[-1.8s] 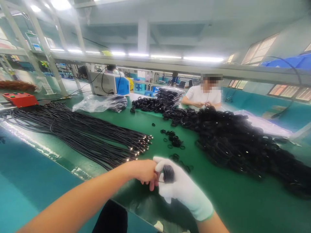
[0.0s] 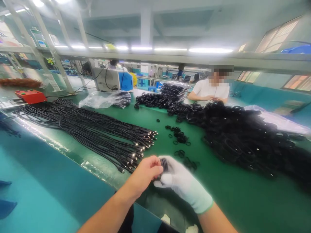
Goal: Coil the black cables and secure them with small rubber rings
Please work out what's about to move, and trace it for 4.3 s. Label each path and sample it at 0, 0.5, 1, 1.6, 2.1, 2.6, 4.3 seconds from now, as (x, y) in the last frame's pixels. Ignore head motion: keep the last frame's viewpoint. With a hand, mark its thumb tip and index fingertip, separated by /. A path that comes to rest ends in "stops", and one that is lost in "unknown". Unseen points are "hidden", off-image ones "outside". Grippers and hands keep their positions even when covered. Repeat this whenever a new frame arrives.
black cable: (164, 166) (162, 165) (162, 165) (163, 163) (188, 152) hidden hidden
left hand: (163, 169)/(161, 171) (155, 164)/(160, 158) (156, 158)/(166, 159) (160, 164)/(165, 154) (150, 153)/(152, 149) (151, 156)/(155, 157) (94, 143)/(102, 143)
right hand: (161, 179)/(157, 161) (162, 178)/(158, 159) (161, 175)/(156, 159) (164, 169)/(157, 160) (185, 157)/(187, 146) (196, 129)/(199, 126) (156, 154)/(158, 148)

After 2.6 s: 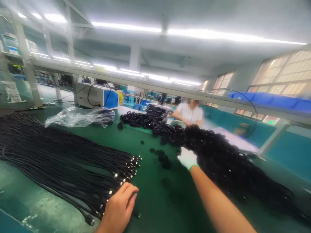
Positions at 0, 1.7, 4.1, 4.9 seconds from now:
black cable: hidden (108, 186) (169, 205) (166, 207)
left hand: (134, 193)/(139, 193) (58, 185)/(71, 182) (142, 192)/(141, 200) (135, 205)/(136, 211)
right hand: (180, 154)/(182, 150) (140, 191)/(143, 181) (176, 186)/(163, 182) (172, 194)/(155, 182)

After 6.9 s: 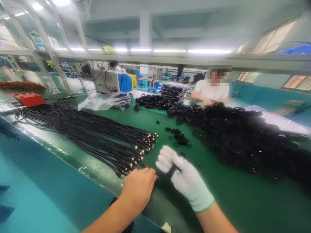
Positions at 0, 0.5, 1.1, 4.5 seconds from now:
black cable: (172, 170) (170, 178) (140, 203) (151, 217)
left hand: (153, 174)/(152, 181) (147, 179)/(146, 185) (70, 205)/(81, 200) (145, 194)/(146, 204)
right hand: (174, 155)/(167, 148) (172, 168)/(161, 160) outside unknown

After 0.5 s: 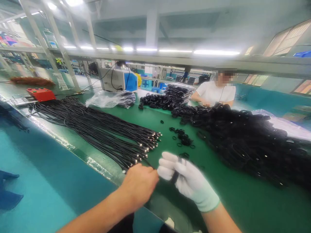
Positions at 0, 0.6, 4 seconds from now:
black cable: (175, 175) (150, 194) (158, 210)
left hand: (153, 175)/(151, 181) (81, 194)/(90, 190) (152, 188)/(152, 197)
right hand: (179, 165)/(168, 157) outside unknown

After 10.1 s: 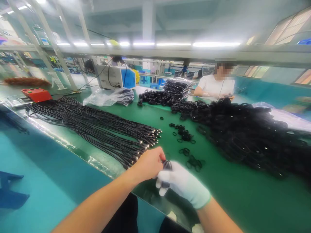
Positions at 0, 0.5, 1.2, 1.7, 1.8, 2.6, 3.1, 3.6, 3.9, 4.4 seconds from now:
black cable: (166, 172) (171, 170) (171, 172) (206, 151) (204, 152) (191, 161) (182, 165) (177, 159) (182, 157) (188, 159)
small black rubber ring: hidden hidden hidden hidden (186, 153) (177, 167) (173, 163) (172, 160) (173, 167) (181, 162)
left hand: (162, 164)/(163, 161) (162, 171)/(165, 165) (162, 163)/(169, 161) (189, 165)/(190, 164) (186, 154)/(186, 157) (170, 169)/(170, 170) (168, 171)/(177, 155) (168, 164)/(171, 167) (164, 168)/(169, 175) (173, 153)/(177, 148)
right hand: (159, 173)/(156, 174) (167, 167)/(161, 169) (165, 177)/(161, 172) (201, 146)/(197, 144) (196, 146)/(194, 144) (188, 178)/(181, 166) (175, 172)/(169, 153) (172, 169)/(170, 153) (178, 173)/(174, 156) (185, 171)/(174, 150)

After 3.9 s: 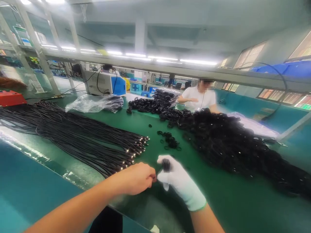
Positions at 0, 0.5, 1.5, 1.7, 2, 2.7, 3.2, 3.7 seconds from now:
black cable: (166, 166) (171, 168) (157, 166) (156, 169) (156, 170) (152, 175) (156, 176) (159, 167)
small black rubber ring: (158, 177) (165, 171) hidden hidden hidden hidden hidden hidden
left hand: (149, 179)/(154, 185) (157, 162)/(162, 156) (156, 167)/(154, 170) (157, 174)/(153, 175) (156, 174)/(153, 176) (145, 169)/(154, 167) (148, 173)/(157, 159) (144, 154)/(145, 150)
right hand: (161, 183)/(159, 165) (167, 180)/(159, 159) (155, 179)/(152, 164) (153, 183)/(150, 169) (154, 183)/(150, 169) (152, 185)/(147, 167) (161, 168)/(145, 177) (157, 175)/(156, 164)

